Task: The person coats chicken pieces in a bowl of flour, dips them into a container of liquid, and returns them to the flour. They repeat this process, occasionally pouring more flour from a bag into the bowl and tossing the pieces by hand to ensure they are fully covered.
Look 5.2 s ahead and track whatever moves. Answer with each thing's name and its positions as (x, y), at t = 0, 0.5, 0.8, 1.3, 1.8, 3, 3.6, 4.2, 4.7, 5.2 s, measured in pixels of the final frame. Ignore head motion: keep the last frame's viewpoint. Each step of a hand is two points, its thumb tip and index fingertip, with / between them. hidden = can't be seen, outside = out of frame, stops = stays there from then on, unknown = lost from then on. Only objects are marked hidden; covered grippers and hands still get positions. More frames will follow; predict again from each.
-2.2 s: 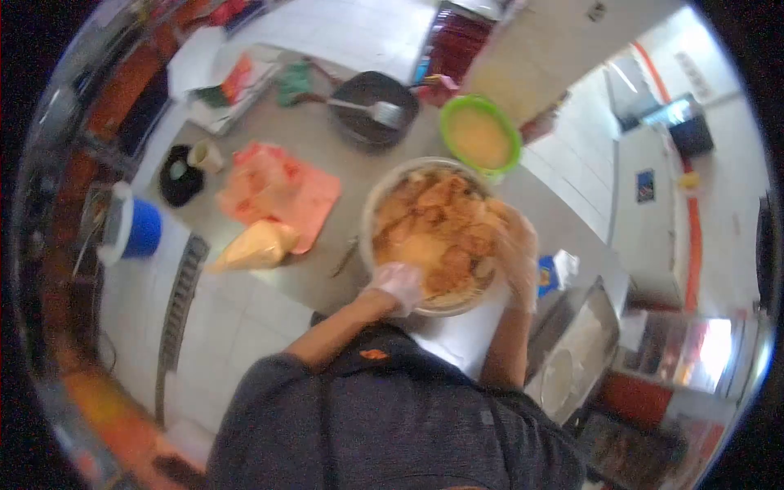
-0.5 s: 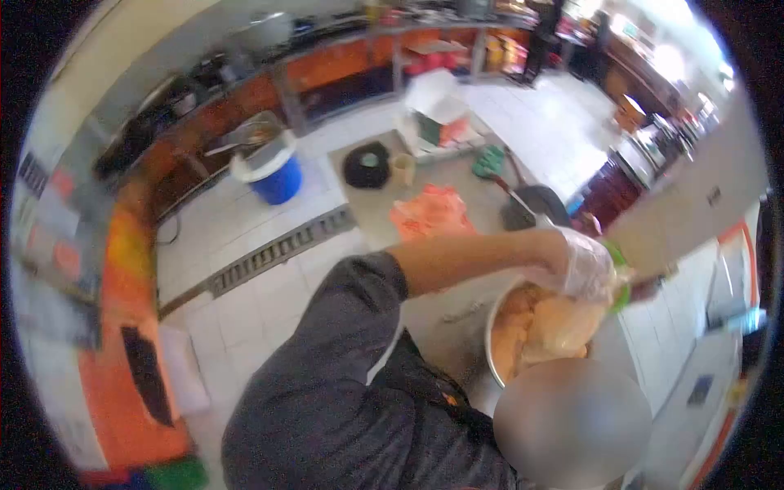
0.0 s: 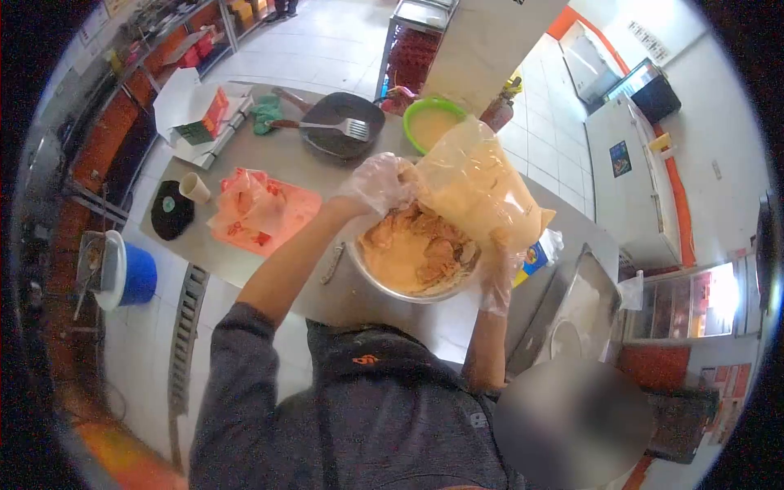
clear plastic bag of flour: (480, 190) (481, 212) (482, 201) (505, 209) (493, 221) (446, 236) (295, 212) (279, 213) stops
large steel mixing bowl: (414, 239) (414, 239) (414, 239) (414, 239) (414, 239) (414, 239) (414, 239) (419, 232) (414, 271) (411, 271)
pile of floured chicken pieces: (423, 243) (423, 243) (423, 243) (423, 243) (423, 243) (423, 243) (423, 243) (423, 243) (423, 243) (438, 247)
left hand: (415, 187)/(409, 180) (400, 177)/(393, 176) (414, 170)/(406, 174) (431, 186)/(425, 187) (414, 199)/(409, 188) (470, 149)/(458, 141) (296, 143)/(294, 138) (391, 257)/(382, 252) (395, 268)/(374, 257) (387, 253)/(375, 266)
right hand: (498, 229)/(509, 211) (487, 234)/(538, 212) (488, 227)/(534, 207) (508, 222)/(552, 213) (502, 239)/(541, 230) (469, 259)/(450, 251) (327, 250)/(324, 254) (423, 285)/(427, 288) (425, 300)/(438, 293) (411, 278)/(421, 273)

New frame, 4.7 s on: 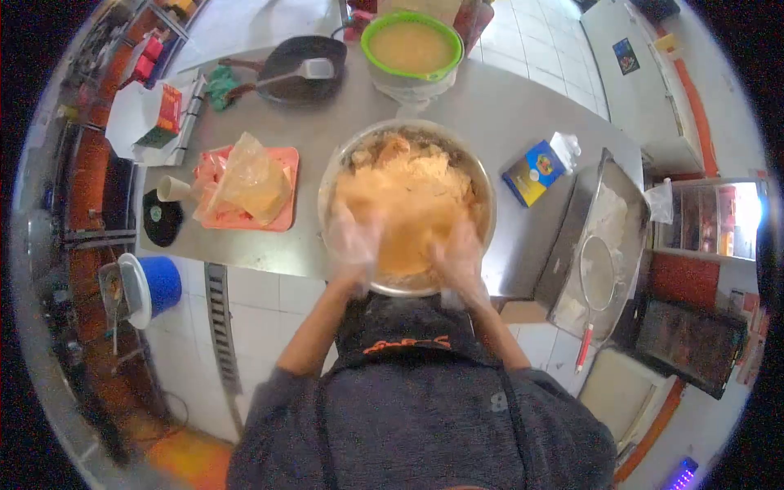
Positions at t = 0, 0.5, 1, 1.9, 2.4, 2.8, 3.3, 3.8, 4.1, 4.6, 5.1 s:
left hand: (383, 211)/(360, 203) (376, 192)/(370, 208) (377, 184)/(381, 190) (366, 172)/(396, 178) (374, 235)/(361, 224) (383, 231)/(399, 213) (383, 192)/(372, 191) (378, 178)/(382, 188) (372, 194)/(381, 198) (383, 184)/(367, 198) (365, 165)/(382, 170)
right hand: (426, 239)/(440, 227) (411, 213)/(423, 202) (432, 191)/(435, 181) (434, 159)/(426, 162) (446, 214)/(462, 211) (431, 220)/(409, 220) (438, 201)/(440, 199) (423, 201)/(440, 187) (440, 186)/(425, 196) (424, 162)/(439, 145) (414, 153)/(413, 146)

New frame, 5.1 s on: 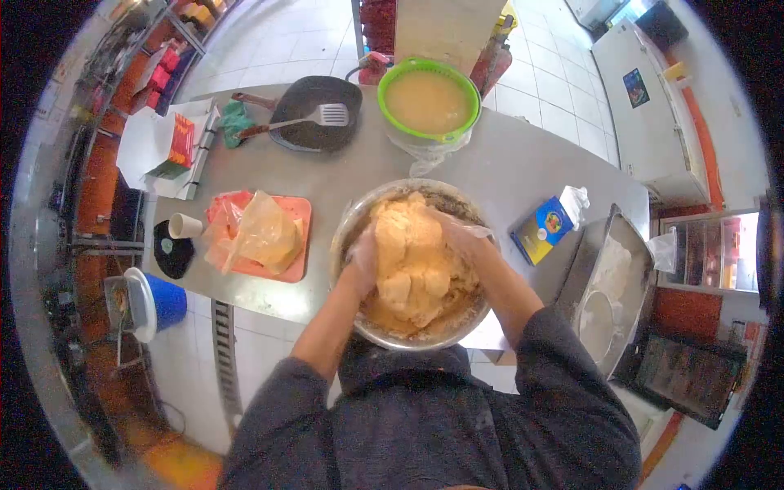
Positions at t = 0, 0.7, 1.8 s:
left hand: (376, 224)/(392, 228) (381, 255)/(359, 270) (369, 249)/(359, 256)
right hand: (425, 220)/(424, 207) (433, 230)/(442, 231) (449, 227)/(448, 226)

